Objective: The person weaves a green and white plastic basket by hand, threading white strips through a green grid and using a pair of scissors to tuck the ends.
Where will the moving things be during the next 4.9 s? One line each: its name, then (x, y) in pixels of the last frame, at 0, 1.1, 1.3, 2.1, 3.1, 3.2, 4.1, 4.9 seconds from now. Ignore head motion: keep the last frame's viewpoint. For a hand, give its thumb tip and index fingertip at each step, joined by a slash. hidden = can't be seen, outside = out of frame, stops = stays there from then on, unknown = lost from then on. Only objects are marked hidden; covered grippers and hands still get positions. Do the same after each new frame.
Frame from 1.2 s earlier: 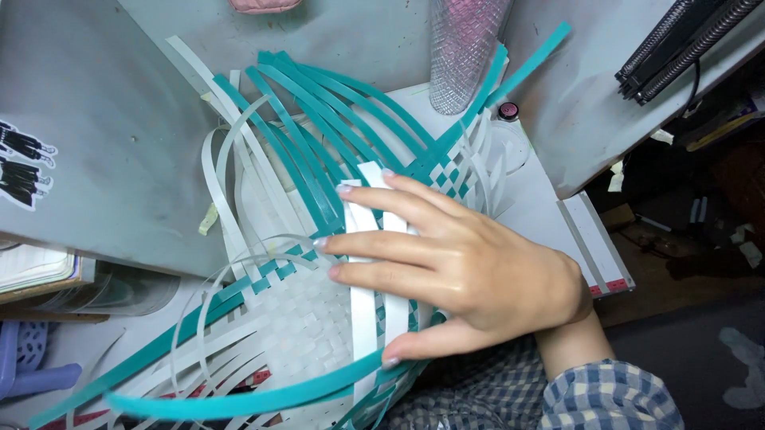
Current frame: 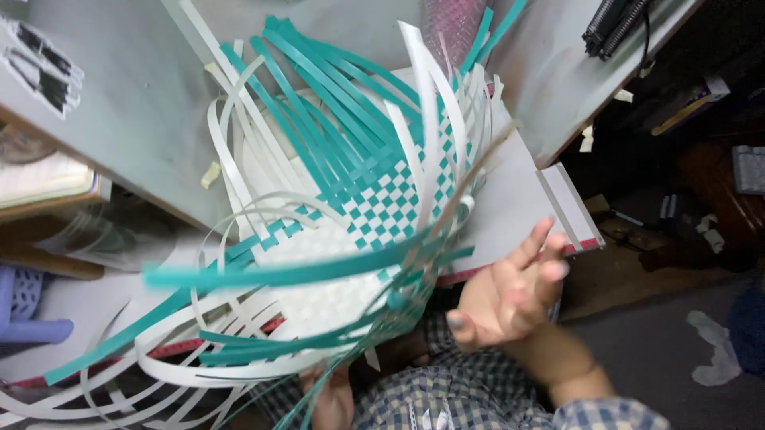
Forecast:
green and white woven plastic basket: hidden (379, 192) (381, 179) (385, 178) (378, 170) stops
right hand: (444, 323)/(503, 295) (377, 285)/(443, 209) (380, 282)/(440, 213) (382, 240)/(418, 176) (406, 227)/(435, 199) (398, 230)/(436, 188) (403, 224)/(437, 175) (412, 225)/(436, 180)

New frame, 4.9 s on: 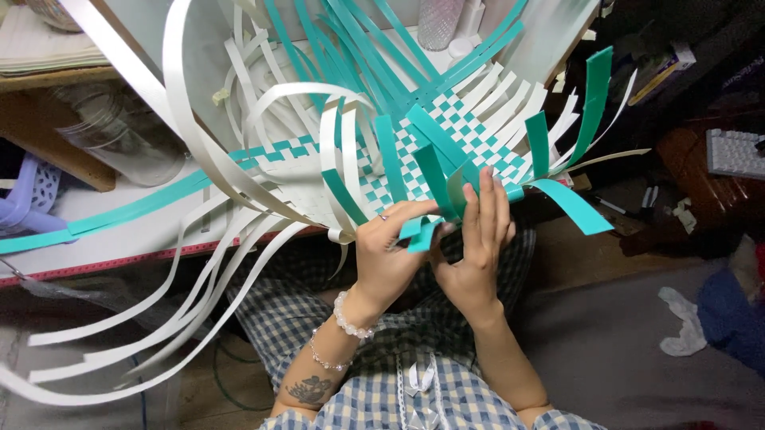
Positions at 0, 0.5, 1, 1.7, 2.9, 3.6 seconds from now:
green and white woven plastic basket: (403, 171) (402, 168) (400, 166) (397, 166) (398, 165) (385, 152)
left hand: (441, 218)/(439, 198) (433, 212)/(437, 204) (431, 214)/(432, 205) (430, 216)/(431, 206) (411, 182)/(404, 203) (385, 165)/(372, 168)
right hand: (434, 226)/(467, 182) (422, 226)/(462, 184) (424, 226)/(459, 186) (424, 230)/(457, 189) (443, 236)/(462, 208) (397, 193)/(405, 172)

